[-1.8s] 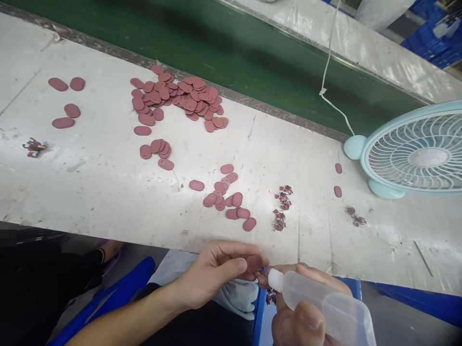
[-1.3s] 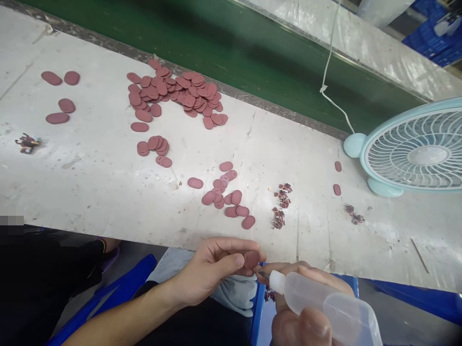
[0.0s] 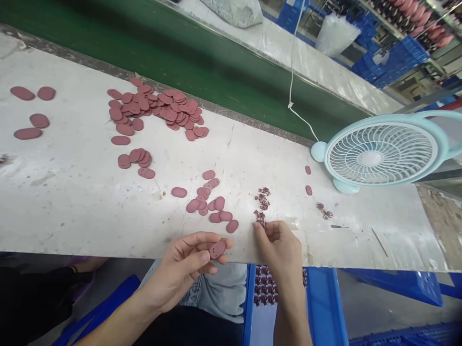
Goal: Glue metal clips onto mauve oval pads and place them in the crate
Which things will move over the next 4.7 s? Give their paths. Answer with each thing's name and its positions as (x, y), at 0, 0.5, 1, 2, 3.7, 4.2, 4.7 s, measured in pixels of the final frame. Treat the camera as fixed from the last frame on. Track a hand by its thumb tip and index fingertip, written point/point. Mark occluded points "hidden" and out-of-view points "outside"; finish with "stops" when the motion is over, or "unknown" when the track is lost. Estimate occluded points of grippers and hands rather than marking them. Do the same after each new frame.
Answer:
mauve oval pad: (217, 250) (221, 252) (229, 261) (229, 260) hidden (298, 296) hidden
mauve oval pad: (179, 192) (179, 192) (179, 192) (179, 192) hidden hidden (167, 217)
metal clip with mauve trim: (260, 224) (270, 242) (238, 260) (234, 256) hidden (299, 294) hidden
left hand: (211, 251)/(219, 239) (218, 254)/(225, 243) (224, 266)/(230, 250) (227, 264)/(229, 272) unknown
right hand: (258, 225)/(265, 231) (269, 246)/(269, 238) (236, 273)/(234, 256) (234, 268)/(234, 257) unknown

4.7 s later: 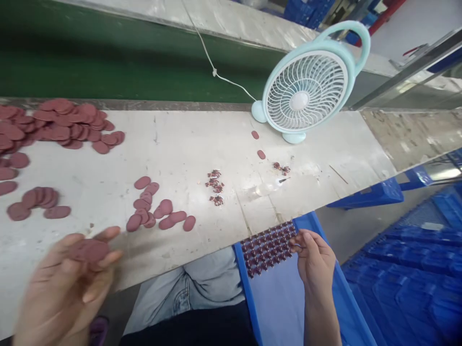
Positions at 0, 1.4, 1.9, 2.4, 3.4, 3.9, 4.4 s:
clear plastic glue bottle: (258, 190) hidden (228, 265) (228, 267) (261, 193) stops
mauve oval pad: (92, 251) (174, 262) (175, 262) (173, 262) (153, 256) (157, 261) (173, 265)
metal clip with mauve trim: (217, 200) (217, 200) (217, 200) (217, 200) (215, 199) (222, 215) (190, 254)
left hand: (82, 248)/(78, 234) (178, 270)/(174, 256) (179, 272)/(174, 256) (177, 271)/(172, 255) (152, 260)/(150, 249) (159, 263)/(158, 254) (176, 276)/(172, 263)

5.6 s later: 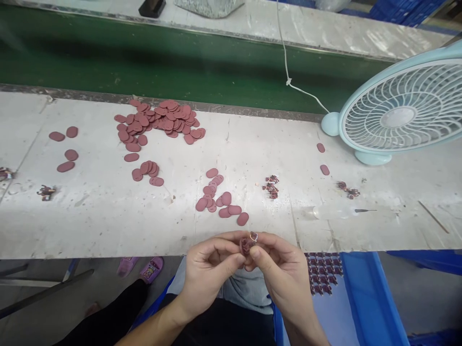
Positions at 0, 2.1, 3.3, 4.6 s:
clear plastic glue bottle: (326, 212) (326, 212) hidden (306, 279)
mauve oval pad: (201, 204) (208, 232) (248, 255) (245, 255)
left hand: (243, 257)/(241, 257) (214, 235)/(214, 223) (242, 256)/(253, 243) (239, 254)/(251, 244)
right hand: (250, 247)/(248, 237) (385, 273)/(364, 268) unknown

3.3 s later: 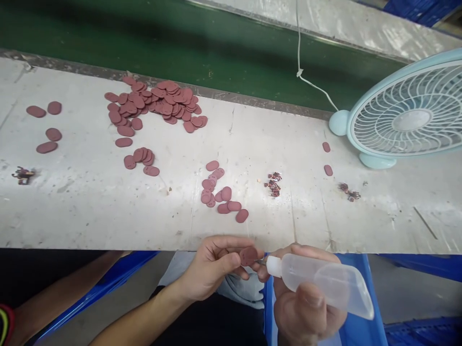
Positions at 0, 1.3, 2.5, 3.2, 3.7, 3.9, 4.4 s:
clear plastic glue bottle: hidden (322, 294) (320, 233) (328, 215) stops
mauve oval pad: (248, 256) (243, 256) (241, 254) (226, 250) (242, 250) (248, 256) (250, 265)
metal clip with mauve trim: (275, 191) (275, 191) (275, 191) (279, 190) (285, 240) (273, 266) (259, 265)
left hand: (242, 257)/(254, 244) (239, 255)/(252, 244) (238, 262)/(247, 238) (223, 257)/(225, 230) (232, 255)/(232, 233) (235, 257)/(242, 238) (238, 263)/(247, 244)

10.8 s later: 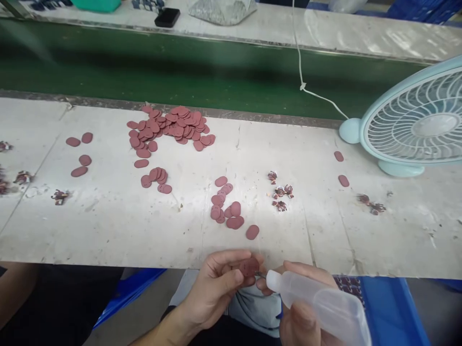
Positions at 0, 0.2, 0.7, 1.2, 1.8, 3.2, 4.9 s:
clear plastic glue bottle: (321, 305) (317, 302) (315, 303) (320, 310) (339, 223) stops
mauve oval pad: (249, 267) (248, 266) (247, 266) (249, 269) (241, 264) (246, 273) (376, 338)
metal clip with mauve trim: (280, 206) (280, 206) (280, 206) (280, 206) (280, 206) (254, 269) (370, 330)
left hand: (245, 272)/(248, 255) (245, 270)/(248, 253) (245, 271)/(249, 254) (245, 273)/(250, 255) (235, 267)/(241, 251) (244, 283)/(242, 281) unknown
right hand: (293, 299)/(294, 265) (293, 297)/(291, 263) (294, 299)/(288, 265) (297, 308)/(289, 270) (360, 229)/(341, 216) (253, 284)/(250, 273) (368, 326)/(372, 325)

